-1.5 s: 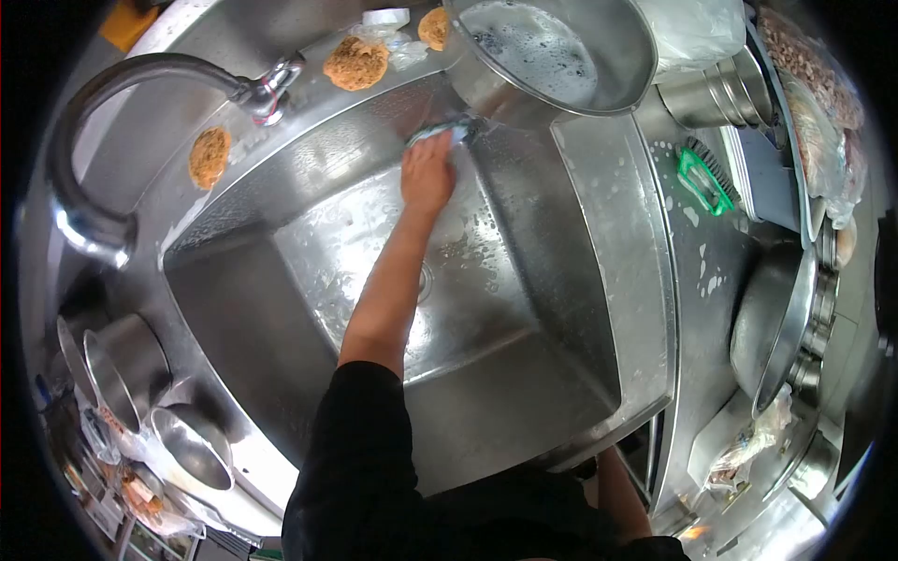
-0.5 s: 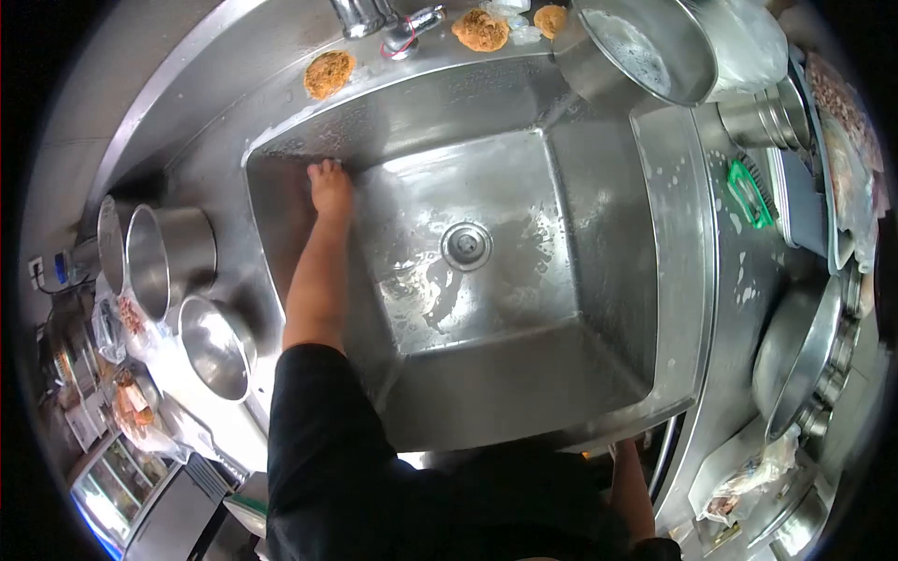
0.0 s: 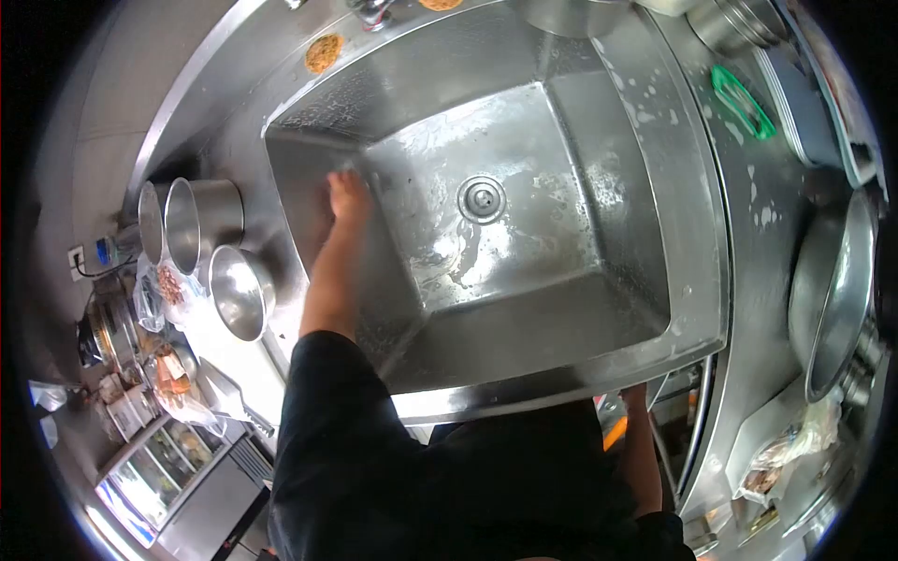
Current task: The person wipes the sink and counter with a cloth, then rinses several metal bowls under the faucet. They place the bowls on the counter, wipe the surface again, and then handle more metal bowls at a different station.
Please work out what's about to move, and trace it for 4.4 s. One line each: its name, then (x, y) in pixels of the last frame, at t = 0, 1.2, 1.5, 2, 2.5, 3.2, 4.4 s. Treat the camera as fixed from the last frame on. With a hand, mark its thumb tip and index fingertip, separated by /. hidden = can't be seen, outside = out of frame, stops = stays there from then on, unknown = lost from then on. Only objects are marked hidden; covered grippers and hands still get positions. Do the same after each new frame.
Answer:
blue scrubbing cloth: hidden (290, 168) hidden hidden hidden (620, 285) outside
left hand: (359, 189)/(355, 181) (316, 213)/(307, 205) (362, 301)/(359, 293) (416, 311)/(416, 302) (402, 289)/(403, 277) (641, 329)/(639, 303) outside

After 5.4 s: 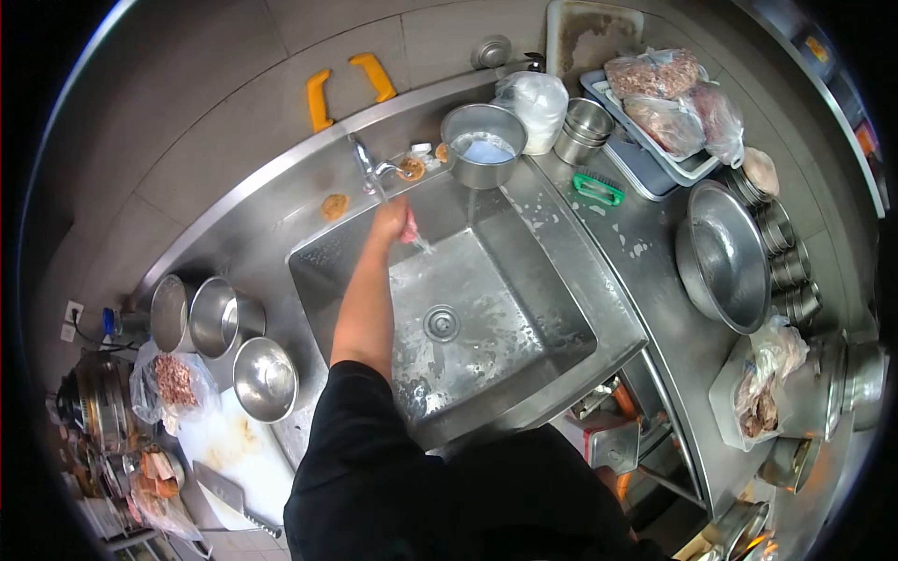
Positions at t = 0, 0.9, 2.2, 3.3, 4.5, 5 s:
small steel pot: (224, 317) (224, 317) (421, 279) stops
left hand: (407, 193)/(415, 212) (280, 260)/(255, 258) (444, 279)/(439, 268) (432, 232)/(420, 249) (358, 399)/(350, 382) (353, 402)/(346, 387)
right hand: (589, 468)/(592, 467) (600, 411)/(600, 411) (599, 439)/(602, 439) (602, 417)/(605, 419) (637, 360)/(631, 355) (582, 399)/(573, 386)

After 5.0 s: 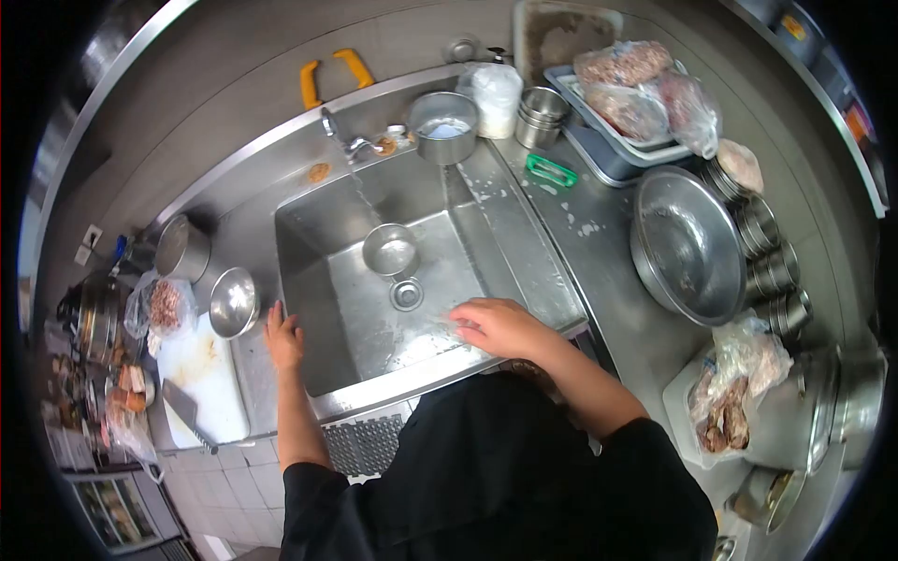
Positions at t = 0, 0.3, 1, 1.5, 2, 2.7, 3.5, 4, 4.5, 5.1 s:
left hand: (296, 329)/(293, 315) (299, 328)/(295, 314) (293, 330)/(288, 317) (292, 331)/(287, 317) (297, 326)/(294, 316) (299, 328)/(297, 316) (295, 328)/(292, 315) (293, 327)/(289, 316) (268, 354)/(265, 344) (152, 336)/(146, 334)
right hand: (461, 331)/(457, 319) (496, 351)/(492, 343) (538, 379)/(540, 380) (533, 374)/(534, 376) (532, 382)/(534, 386) (555, 343)/(555, 342) (490, 355)/(487, 352) (456, 367)/(453, 366) (322, 422)/(324, 421) (400, 452)/(401, 455)

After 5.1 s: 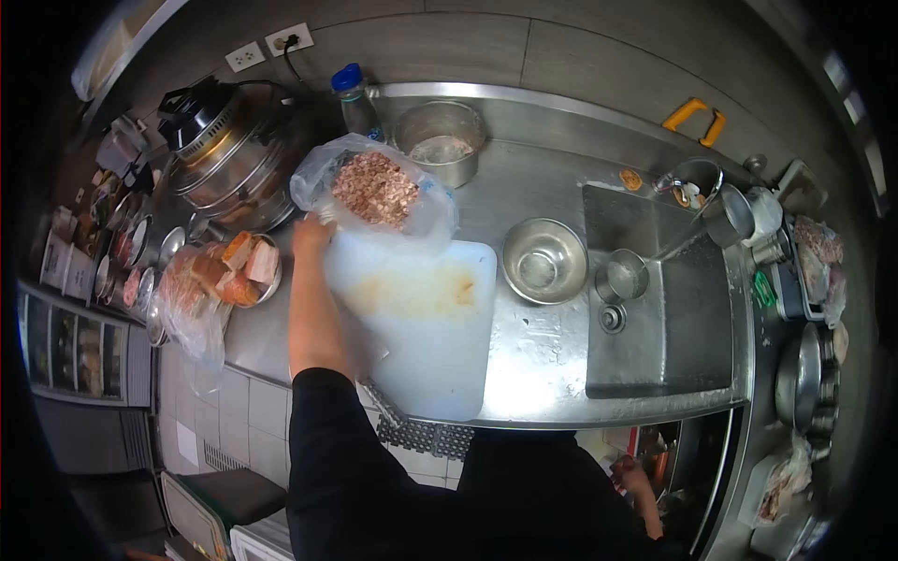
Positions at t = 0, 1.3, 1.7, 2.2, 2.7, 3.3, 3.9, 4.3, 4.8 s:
white cloth: (323, 215) (794, 376) (763, 400) (760, 404) (772, 362) (780, 319) (746, 319) (749, 315) (748, 283)
large steel basin: (800, 376) (800, 376) (800, 376) (804, 366) (832, 401) (800, 501) (807, 476) stops
left hand: (329, 220)/(314, 210) (805, 380)/(806, 370) (770, 426)/(777, 414) (771, 424)/(779, 417) (769, 425)/(774, 418) (793, 335)/(794, 323) (766, 333)/(769, 322) (773, 335)/(777, 324) (778, 300)/(775, 286)
right hand: (616, 467)/(613, 469) (651, 502)/(644, 505) (657, 503)/(650, 506) (801, 407)/(795, 408) (825, 459)/(825, 460) (770, 543)/(767, 541) (777, 525)/(776, 520) stops

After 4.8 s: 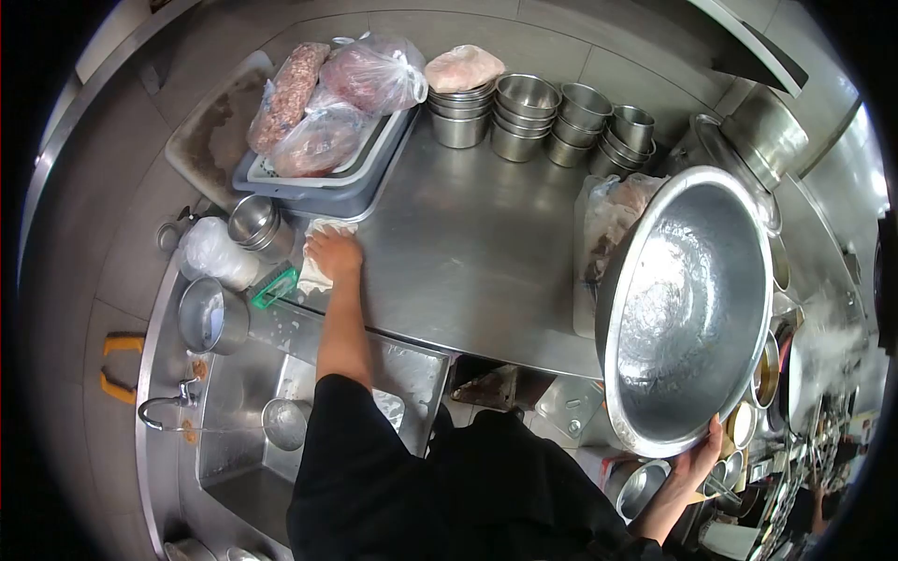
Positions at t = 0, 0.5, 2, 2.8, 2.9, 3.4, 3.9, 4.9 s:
white cloth: (324, 252) (409, 198) (279, 333) (374, 300) stops
large steel basin: (686, 311) (691, 311) (519, 289) (537, 223) stops
stack of steel cups: (261, 227) (261, 227) (261, 227) (261, 227) (261, 227) (254, 238) (606, 95) (702, 119)
left hand: (344, 228)/(324, 225) (445, 190)/(433, 173) (285, 353)/(265, 339) (303, 258)/(268, 235) (277, 249)/(252, 226) (260, 276)/(242, 268) (663, 153)/(646, 121) (726, 137)/(728, 97)
right hand: (716, 417)/(711, 402) (720, 417)/(714, 401) (648, 379)/(648, 369) (620, 370)/(605, 376) (617, 399)/(604, 406) (596, 482)/(594, 486) (597, 469)/(594, 471) (625, 469)/(621, 471)

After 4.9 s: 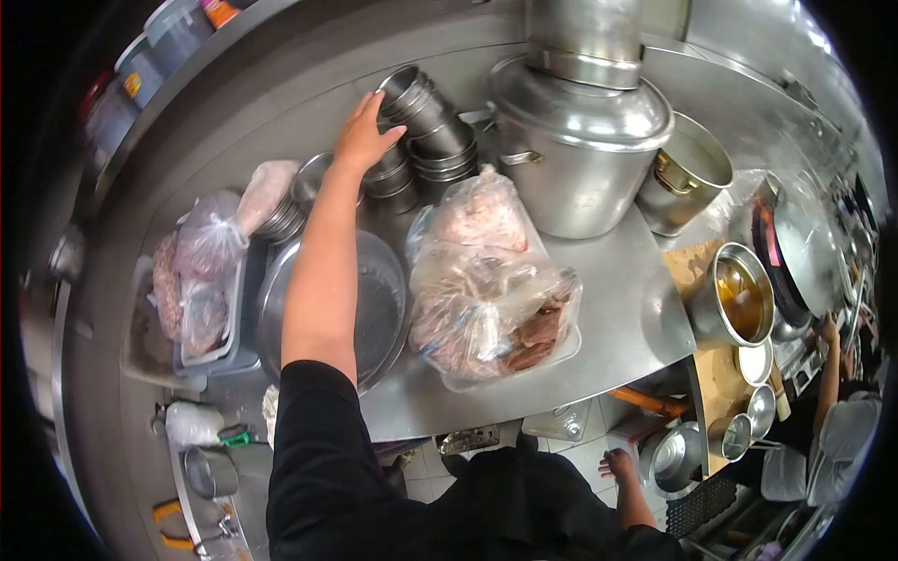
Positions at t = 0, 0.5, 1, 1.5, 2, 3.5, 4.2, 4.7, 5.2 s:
white cloth: (271, 411) (271, 411) (232, 401) (211, 388) (238, 398) (241, 438) (241, 438) (222, 416) (243, 453)
green scrub brush: (236, 438) (236, 438) (236, 438) (232, 408) (215, 432) (209, 432) (263, 388) stops
left hand: (401, 124)/(378, 89) (232, 414)/(227, 408) (234, 406)/(222, 403) (221, 374)/(210, 381) (233, 397)/(234, 390) (220, 425)/(210, 422) (272, 403)/(257, 399) (232, 405)/(222, 398) (252, 457)/(248, 449)
right hand: (605, 450)/(604, 453) (566, 446)/(569, 450) (514, 438)/(517, 444) (529, 458)/(534, 459) (515, 430)/(520, 432) (507, 445)/(511, 446) (508, 446)/(513, 444) (518, 454)/(524, 454) (497, 451)/(501, 453)

